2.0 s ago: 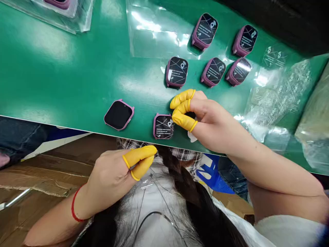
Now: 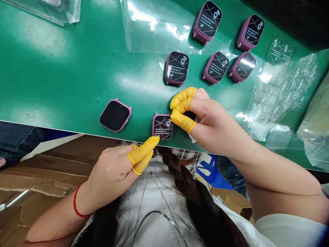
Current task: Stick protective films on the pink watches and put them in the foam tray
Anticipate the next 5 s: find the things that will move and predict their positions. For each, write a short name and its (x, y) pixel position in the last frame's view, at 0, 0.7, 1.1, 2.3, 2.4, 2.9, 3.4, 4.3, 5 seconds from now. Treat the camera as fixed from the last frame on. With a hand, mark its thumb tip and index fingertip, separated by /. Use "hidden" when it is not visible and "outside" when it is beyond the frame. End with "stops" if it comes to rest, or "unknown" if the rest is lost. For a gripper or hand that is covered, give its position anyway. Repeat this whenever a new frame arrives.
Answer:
pink watch: (162, 127) (162, 127) (162, 127) (161, 128) (161, 109) (151, 43) stops
pink watch: (115, 115) (115, 115) (115, 115) (119, 117) (121, 117) (156, 129) stops
clear plastic backing sheet: hidden hidden hidden (76, 171) (78, 173) (137, 176) outside (137, 217) (160, 173)
left hand: (150, 155)/(150, 152) (147, 154)/(145, 158) (146, 154)/(148, 155) (117, 134)/(120, 104) (121, 133)/(122, 105) (149, 151)/(138, 103) unknown
right hand: (170, 116)/(176, 125) (169, 116)/(175, 125) (169, 117)/(176, 125) (162, 137)/(153, 104) (160, 117)/(149, 73) (178, 74)/(176, 19) outside (172, 205)/(176, 205) (166, 119)/(174, 128)

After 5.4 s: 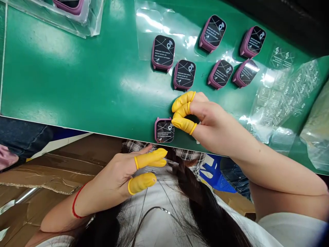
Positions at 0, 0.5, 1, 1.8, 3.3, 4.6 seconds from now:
pink watch: (164, 130) (164, 130) (164, 130) (164, 130) (164, 129) (233, 106)
clear plastic backing sheet: (163, 169) (162, 170) (161, 168) (161, 169) (153, 175) (117, 245)
left hand: (155, 175)/(174, 154) (156, 174)/(171, 155) (154, 178)/(170, 149) (154, 171)/(169, 150) (146, 160)/(155, 141) unknown
right hand: (174, 122)/(178, 129) (173, 121)/(179, 128) (172, 120)/(179, 128) (171, 119)/(179, 127) (164, 142)/(162, 114) (133, 177)/(130, 162)

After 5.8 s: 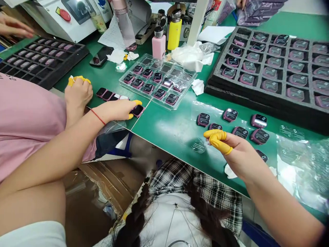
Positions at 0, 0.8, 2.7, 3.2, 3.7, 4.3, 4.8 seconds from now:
pink watch: (137, 110) (173, 136) stops
pink watch: hidden hidden (170, 143) (170, 141) (154, 142) (200, 157) (200, 157)
clear plastic backing sheet: (111, 128) (122, 142) hidden (136, 162) (134, 183) (171, 193) (168, 194)
printed protective film: (198, 145) (217, 151) hidden (208, 166) (195, 148) (208, 158) (202, 155)
left hand: (131, 114)/(139, 105) (150, 127)/(153, 109) unknown
right hand: (208, 141)/(206, 141) (224, 145)/(222, 149) unknown

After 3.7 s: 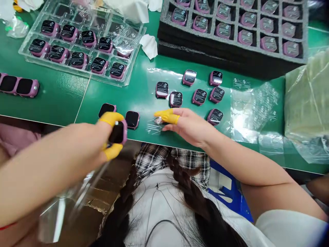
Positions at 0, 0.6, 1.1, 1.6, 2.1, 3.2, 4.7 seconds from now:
pink watch: (118, 132) (164, 133) stops
clear plastic backing sheet: (69, 202) (135, 184) (130, 188) (130, 188) (130, 187) (131, 185) (131, 184)
printed protective film: (154, 127) (171, 132) (165, 132) stops
left hand: (122, 136)/(117, 121) (152, 150)/(149, 147) (159, 157)/(159, 157) (160, 158)/(161, 151) (156, 156)/(159, 152) (157, 155)/(157, 151) (155, 153)/(157, 152)
right hand: (159, 117)/(157, 117) (176, 124)/(178, 129) (168, 124)/(172, 129) stops

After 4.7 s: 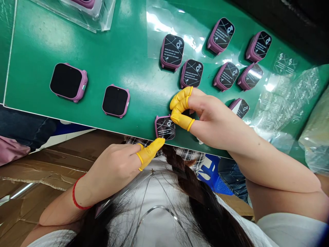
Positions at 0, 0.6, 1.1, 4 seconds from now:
clear plastic backing sheet: (111, 204) (125, 191) (134, 183) hidden
left hand: (149, 157)/(151, 151) (158, 145)/(150, 109) (157, 139)/(154, 115) (91, 106)/(79, 59)
right hand: (174, 116)/(177, 124) (181, 109)/(179, 116) (178, 110)/(174, 117) (196, 99)/(196, 66)

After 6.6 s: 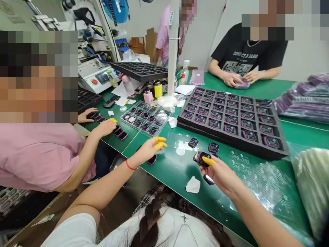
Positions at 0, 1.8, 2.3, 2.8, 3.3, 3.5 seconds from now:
pink watch: (204, 159) (254, 141) (247, 139) outside outside outside
empty black foam tray: (140, 71) hidden hidden (183, 61) (238, 101) (236, 110)
right hand: (199, 161)/(198, 157) (251, 141)/(250, 139) (245, 139)/(241, 138) outside outside outside

